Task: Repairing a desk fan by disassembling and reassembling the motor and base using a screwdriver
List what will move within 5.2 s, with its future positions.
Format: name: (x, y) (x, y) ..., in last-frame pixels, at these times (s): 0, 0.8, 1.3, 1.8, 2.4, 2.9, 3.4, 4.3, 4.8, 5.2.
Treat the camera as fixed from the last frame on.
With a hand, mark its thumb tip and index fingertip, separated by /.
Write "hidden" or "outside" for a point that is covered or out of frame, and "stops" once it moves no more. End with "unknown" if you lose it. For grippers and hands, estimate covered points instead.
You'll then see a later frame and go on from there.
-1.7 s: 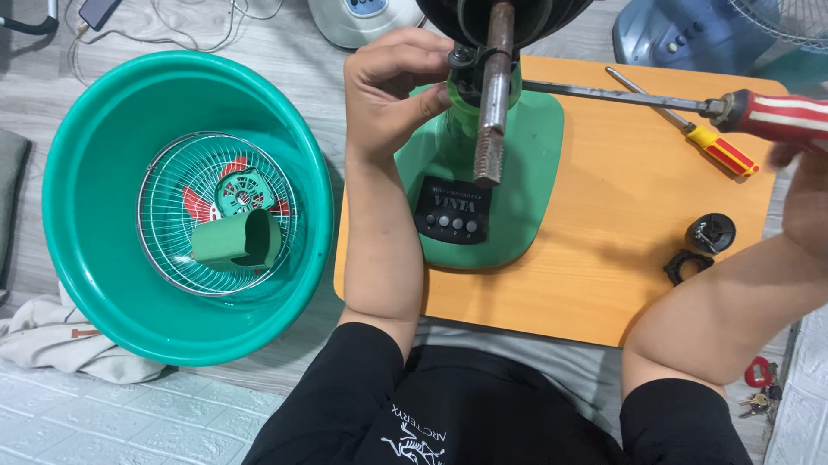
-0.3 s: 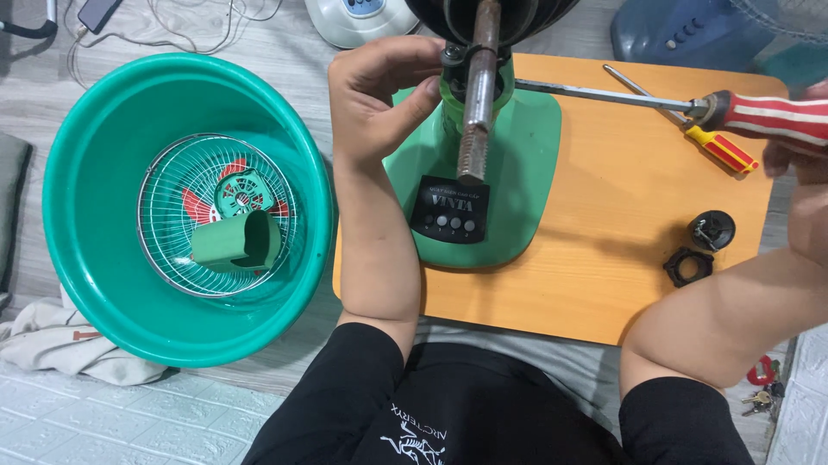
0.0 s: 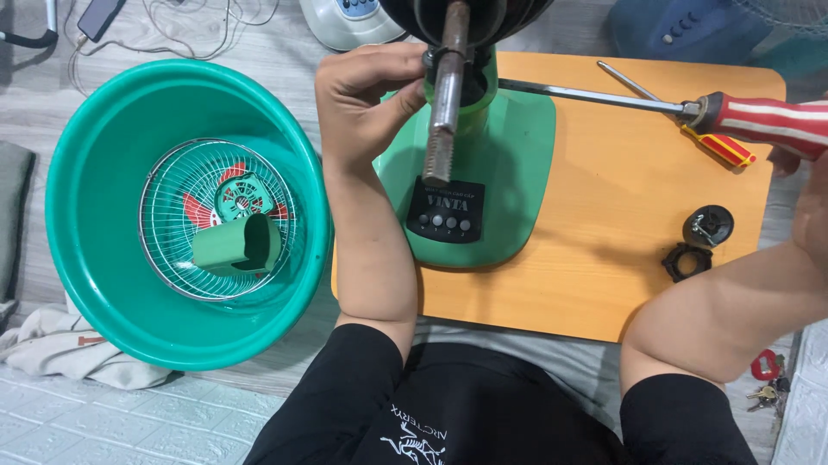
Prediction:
large screwdriver with stars-and-stripes handle: (699, 111) (697, 109) (700, 113) (698, 109) (696, 99) (694, 102) (693, 115) (692, 105) (690, 115) (681, 117)
right hand: outside/(807, 111) outside/(800, 98) (820, 155)/(800, 118) (822, 143)/(779, 132) outside/(806, 89) outside/(788, 115) (787, 165)/(824, 100) outside/(812, 84) (800, 154)/(768, 127) (812, 154)/(776, 120)

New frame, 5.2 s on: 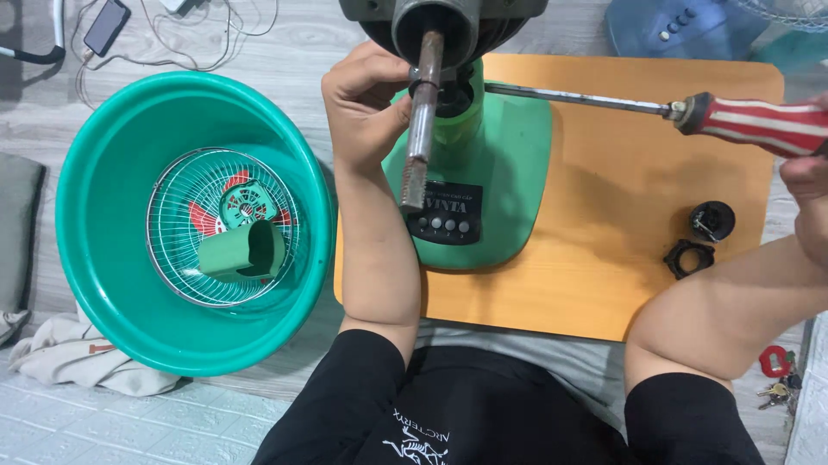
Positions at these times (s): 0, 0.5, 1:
right hand: (818, 144)/(781, 111) outside/(782, 82) (803, 156)/(790, 105)

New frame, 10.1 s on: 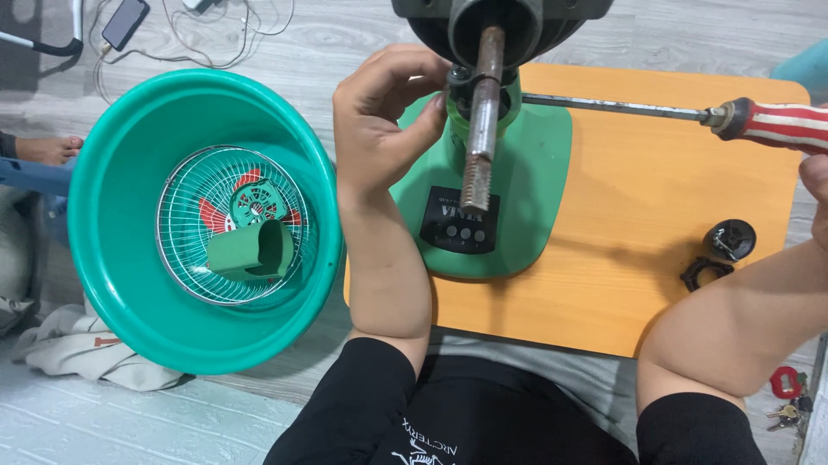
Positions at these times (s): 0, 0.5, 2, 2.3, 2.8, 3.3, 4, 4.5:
large screwdriver with stars-and-stripes handle: hidden (719, 142) outside (817, 190) (800, 186) (791, 193) (696, 196) (648, 212)
left hand: (453, 107)/(447, 72) (420, 101)/(436, 87) (663, 239)/(683, 227) (659, 241)/(682, 229) (668, 240)/(684, 231) (636, 294)/(646, 280) (438, 194)/(423, 60) (408, 205)/(395, 127)

